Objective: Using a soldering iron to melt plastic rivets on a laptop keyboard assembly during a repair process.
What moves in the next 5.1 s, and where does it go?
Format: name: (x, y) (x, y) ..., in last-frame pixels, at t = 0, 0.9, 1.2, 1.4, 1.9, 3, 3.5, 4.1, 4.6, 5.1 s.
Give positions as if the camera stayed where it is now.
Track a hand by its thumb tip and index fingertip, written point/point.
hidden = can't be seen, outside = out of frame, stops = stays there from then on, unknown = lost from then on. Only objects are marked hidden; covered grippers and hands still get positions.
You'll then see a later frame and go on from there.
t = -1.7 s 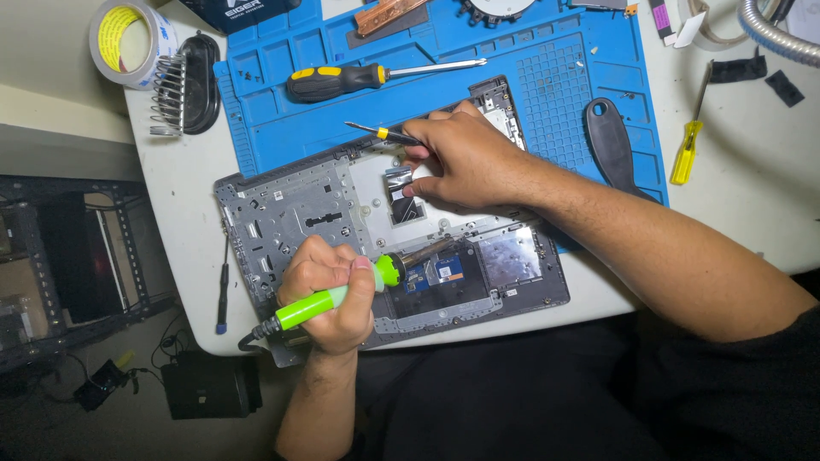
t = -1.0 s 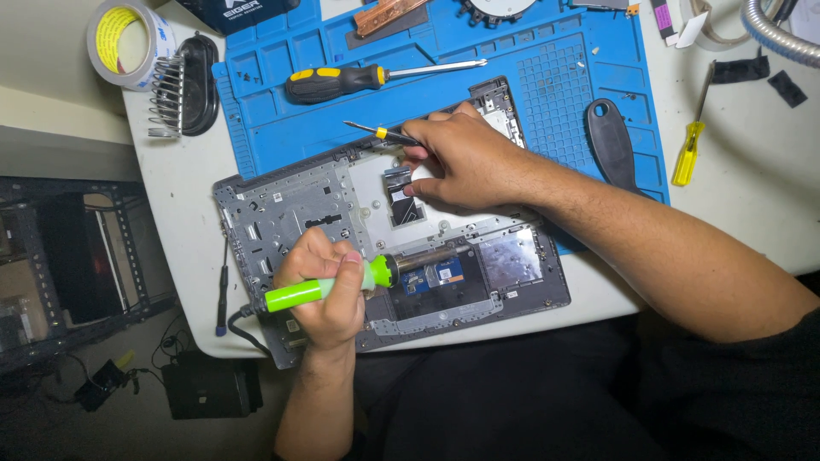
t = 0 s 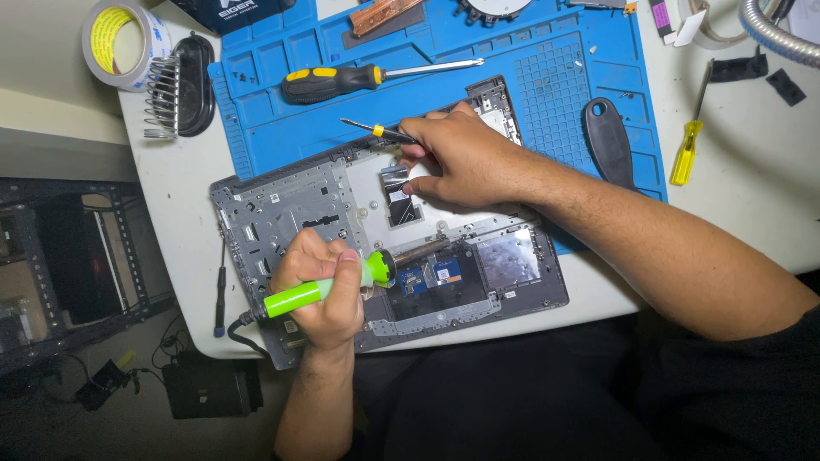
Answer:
green soldering iron: (363, 273) (361, 272) (356, 270) (358, 268) (355, 268) (336, 270) (267, 237) (314, 202) (316, 206) (319, 211)
small black and yellow precision screwdriver: (387, 133) (387, 134) (387, 133) (385, 133) (386, 132) (389, 122) (469, 83) (478, 79) stops
flat keyboard ribbon cable: (398, 193) (398, 194) (399, 194) (398, 193) (398, 193) (400, 229) stops
left hand: (349, 251)/(337, 283) (349, 250)/(337, 281) (343, 247)/(325, 279) (348, 246)/(329, 278) (340, 246)/(322, 278) (317, 254)/(291, 280) (242, 216)/(208, 240) (302, 180)/(276, 200) (304, 182)/(279, 204) (304, 188)/(286, 210)
right hand: (410, 186)/(415, 166) (411, 185)/(413, 165) (411, 185)/(413, 166) (409, 184)/(414, 164) (409, 182)/(411, 168) (401, 183)/(418, 166) (490, 168)/(503, 118) (492, 167)/(510, 114) stops

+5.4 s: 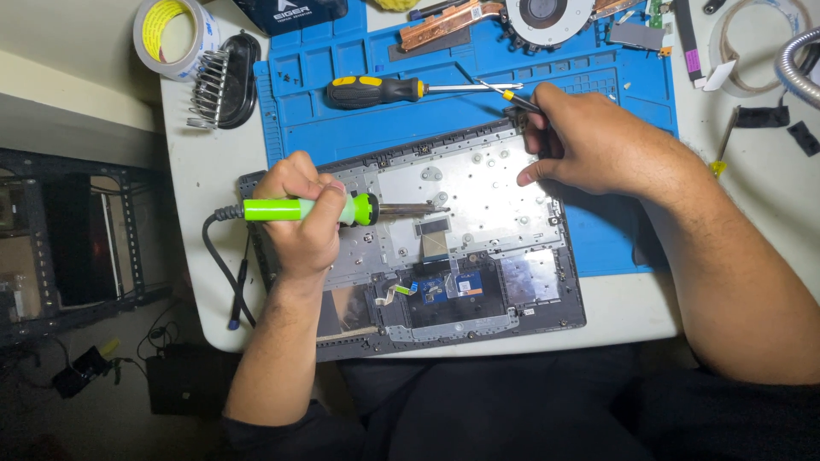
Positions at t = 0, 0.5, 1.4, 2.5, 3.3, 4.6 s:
green soldering iron: (345, 209) (354, 215) (353, 212) (356, 201) (355, 202) (376, 192)
left hand: (335, 186)/(311, 206) (347, 190)/(326, 212) (341, 188)/(321, 208) (343, 179)/(322, 200) (340, 177)/(318, 201) (361, 168)/(345, 198)

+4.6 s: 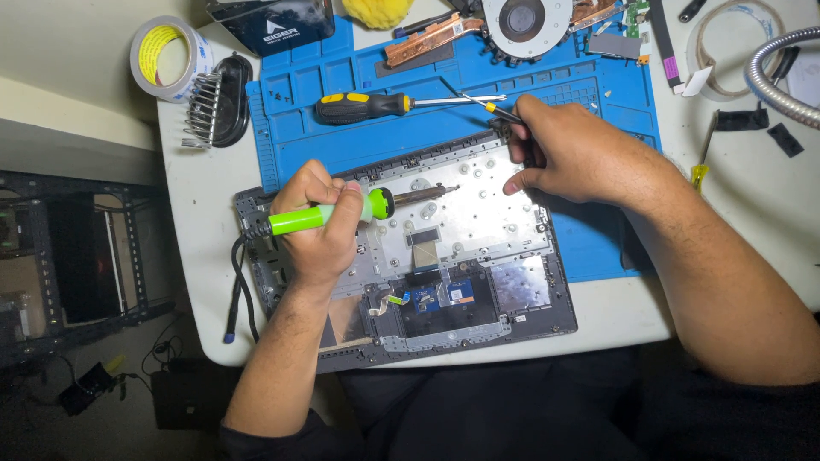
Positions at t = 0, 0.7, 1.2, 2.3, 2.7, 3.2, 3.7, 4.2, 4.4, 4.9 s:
green soldering iron: (364, 206) (365, 208) (356, 202) (358, 205) (378, 222) (382, 228) (377, 225) (380, 226) (369, 227) (375, 233)
left hand: (349, 184)/(334, 214) (350, 184)/(337, 215) (336, 182)/(320, 207) (338, 184)/(324, 207) (367, 196)/(347, 221) (372, 204)/(353, 233) (363, 199)/(342, 226) (372, 202)/(351, 230) (359, 201)/(336, 224) (366, 207)/(345, 230)

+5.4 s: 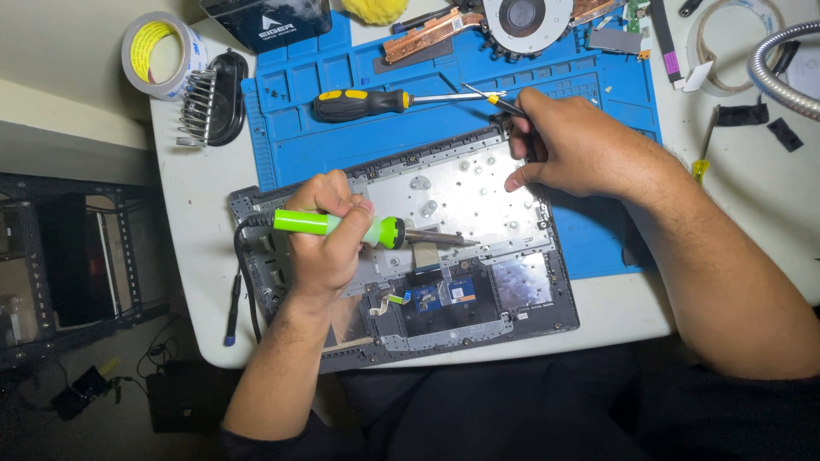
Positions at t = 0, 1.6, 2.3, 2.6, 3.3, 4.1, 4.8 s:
green soldering iron: (374, 230) hidden (398, 198) (408, 196) (413, 204) (409, 202) (408, 192)
small black and yellow precision screwdriver: (502, 104) (511, 89) (505, 91) stops
left hand: (364, 203)/(343, 224) outside (395, 170)/(362, 189) (401, 169)/(376, 184) (412, 178)/(381, 193) (407, 175)/(379, 191) (401, 165)/(376, 186)
right hand: (512, 189)/(525, 141) (514, 147)/(535, 125) (508, 157)/(521, 127) (506, 158)/(521, 128) (502, 158)/(526, 126) stops

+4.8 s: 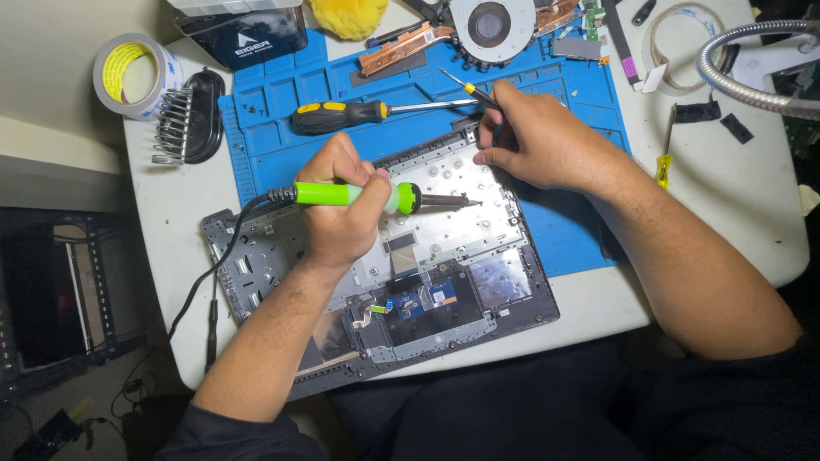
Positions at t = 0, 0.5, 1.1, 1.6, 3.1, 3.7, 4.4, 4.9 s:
green soldering iron: (389, 197) (393, 200) (383, 192) (376, 191) (370, 188) (369, 181) (372, 186) (376, 189)
left hand: (381, 172)/(357, 192) (385, 175)/(363, 196) (372, 169)/(350, 186) (366, 166)/(340, 181) (357, 165)/(333, 179) (358, 157)/(338, 179) (357, 162)/(340, 186) (363, 164)/(345, 195)

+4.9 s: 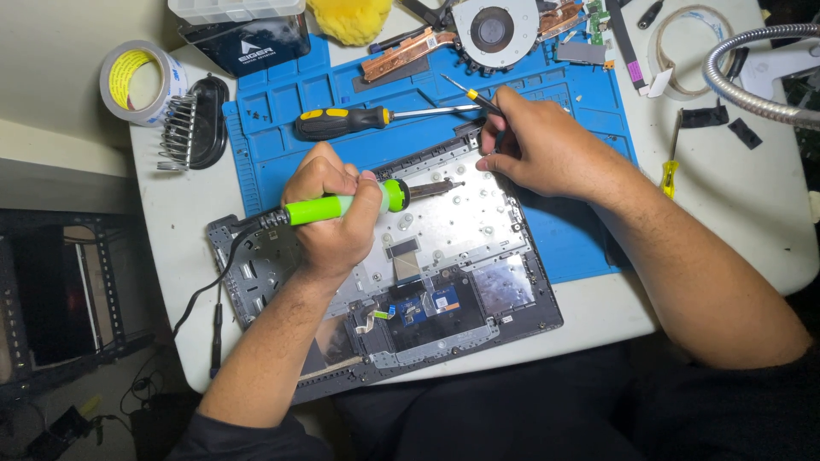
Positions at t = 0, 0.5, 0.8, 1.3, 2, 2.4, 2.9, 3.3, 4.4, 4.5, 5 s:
left hand: (365, 172)/(347, 203) (357, 174)/(339, 208) (364, 171)/(344, 202) (366, 172)/(349, 195) (360, 171)/(341, 195) (348, 166)/(324, 191) (355, 171)/(334, 194) (358, 167)/(338, 189) stops

